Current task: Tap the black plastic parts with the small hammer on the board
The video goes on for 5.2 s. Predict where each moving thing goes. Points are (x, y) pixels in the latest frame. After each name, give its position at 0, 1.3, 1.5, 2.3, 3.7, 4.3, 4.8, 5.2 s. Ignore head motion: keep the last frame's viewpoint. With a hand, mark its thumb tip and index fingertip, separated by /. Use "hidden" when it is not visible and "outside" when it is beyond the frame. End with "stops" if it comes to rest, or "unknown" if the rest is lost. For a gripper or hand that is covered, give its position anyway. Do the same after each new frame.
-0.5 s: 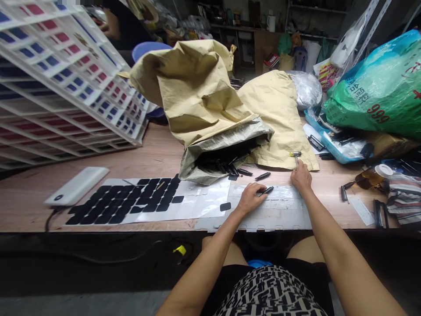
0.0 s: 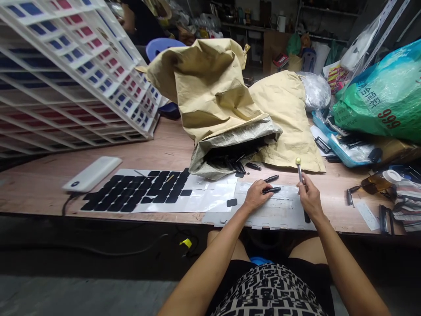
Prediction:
small hammer with yellow tip: hidden (305, 165) (303, 165) (303, 165) (304, 167) (283, 193) (280, 195) (302, 165)
black plastic part: (271, 178) (271, 178) (271, 178) (271, 178) (270, 191) (264, 189) stops
left hand: (271, 193)/(273, 189) (272, 192)/(273, 189) (272, 192)/(273, 189) (267, 252)/(264, 249) (268, 194)/(268, 191) stops

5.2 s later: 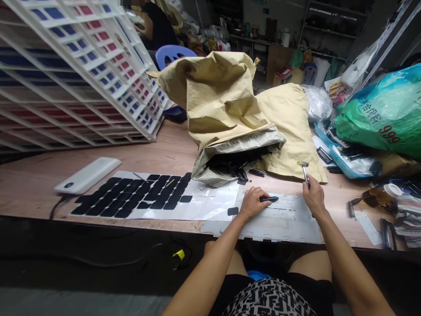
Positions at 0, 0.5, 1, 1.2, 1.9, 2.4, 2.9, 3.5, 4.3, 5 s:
small hammer with yellow tip: (306, 176) (306, 174) (306, 172) (305, 171) (305, 172) (305, 173) (296, 188) (285, 203) (304, 173) (303, 173)
black plastic part: (268, 199) (268, 200) (269, 220) (266, 262) hidden hidden hidden hidden hidden hidden
black plastic part: (257, 173) (257, 173) (257, 173) (257, 173) (258, 173) (271, 197) (273, 197) (272, 197) (273, 198) (273, 265)
left hand: (270, 201)/(270, 198) (269, 202)/(269, 199) (272, 225)/(272, 222) (269, 262)/(267, 264) (256, 175)/(259, 173) (269, 198)/(270, 195) (272, 201)/(271, 197) (273, 201)/(272, 197) (272, 201)/(272, 198) (272, 269)/(272, 266)
right hand: (305, 184)/(304, 175) (310, 171)/(320, 162) unknown

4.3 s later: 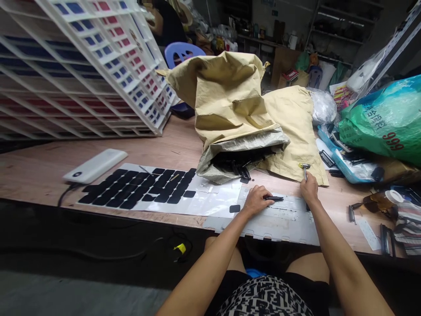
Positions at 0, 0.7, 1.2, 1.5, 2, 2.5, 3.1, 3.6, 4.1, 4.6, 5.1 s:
small hammer with yellow tip: (306, 175) (305, 175) (305, 175) (304, 174) (304, 175) (304, 175) (304, 175) (298, 196) (290, 211) (305, 189) (305, 176)
black plastic part: (274, 198) (271, 264) hidden hidden hidden hidden hidden hidden hidden hidden hidden
black plastic part: hidden hidden hidden hidden hidden (255, 177) (278, 204) stops
left hand: (273, 201)/(273, 198) (270, 269)/(270, 265) unknown
right hand: (306, 180)/(305, 171) (304, 180)/(304, 172) (302, 180)/(304, 172) (302, 181)/(304, 172) (302, 182)/(304, 173) (301, 182)/(304, 173) (303, 181)/(304, 173) (300, 203)/(297, 193) (292, 219)/(287, 206) (305, 195)/(304, 185) (305, 182)/(305, 174)

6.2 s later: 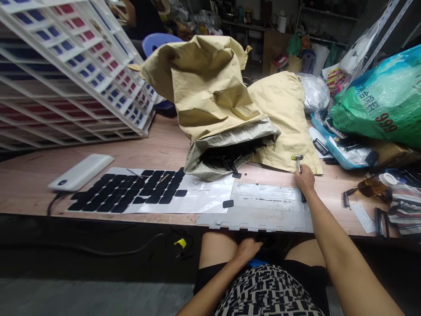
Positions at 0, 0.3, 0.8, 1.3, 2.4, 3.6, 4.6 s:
small hammer with yellow tip: (299, 166) (299, 165) (299, 165) (298, 167) (274, 195) (298, 164) (298, 163)
left hand: (263, 239)/(262, 241) (266, 227)/(266, 230) (238, 168)/(233, 172) (263, 196)/(261, 195) (267, 194)/(266, 190) (267, 194)/(265, 191) (268, 252)/(267, 248)
right hand: (299, 171)/(298, 167) (299, 171)/(298, 167) (299, 171)/(297, 167) (299, 171)/(297, 168) (276, 202)/(272, 189) (299, 167)/(299, 160) (298, 168)/(298, 161)

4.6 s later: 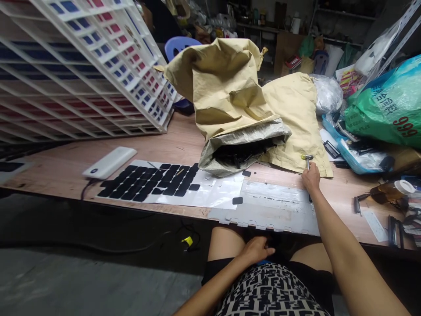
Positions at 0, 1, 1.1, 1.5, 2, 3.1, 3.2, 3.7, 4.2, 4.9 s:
small hammer with yellow tip: (308, 165) (308, 166) (308, 166) (307, 166) (288, 195) (304, 169) stops
black plastic part: hidden (270, 184) (279, 192) (279, 192) (276, 191) (279, 192) (279, 193) (280, 253) hidden hidden
left hand: (274, 251)/(273, 248) (267, 187)/(266, 185) (275, 194)/(274, 192) (277, 195)/(276, 192) (277, 195)/(276, 191) (277, 195)/(275, 193) (277, 195)/(275, 193) (277, 254)/(276, 250) unknown
right hand: (308, 170)/(308, 163) (306, 172)/(307, 163) (306, 172)/(307, 163) (308, 170)/(308, 163) (290, 202)/(286, 190) (306, 174)/(305, 165) (306, 174)/(305, 166) (304, 172)/(304, 170) stops

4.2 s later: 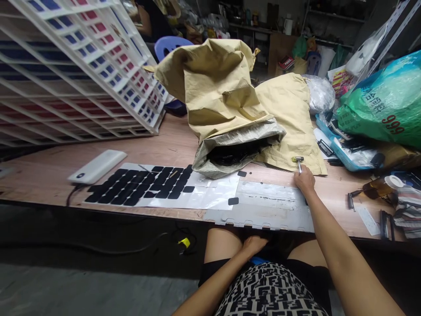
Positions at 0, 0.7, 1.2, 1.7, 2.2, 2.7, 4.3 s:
small hammer with yellow tip: (299, 168) (300, 167) (299, 168) (303, 170) (278, 199) (288, 195) (301, 165)
right hand: (299, 172)/(299, 168) (298, 172)/(299, 169) (298, 172)/(299, 169) (300, 173)/(299, 169) (281, 206)/(277, 194) (289, 198)/(287, 188) (300, 170)/(301, 164)

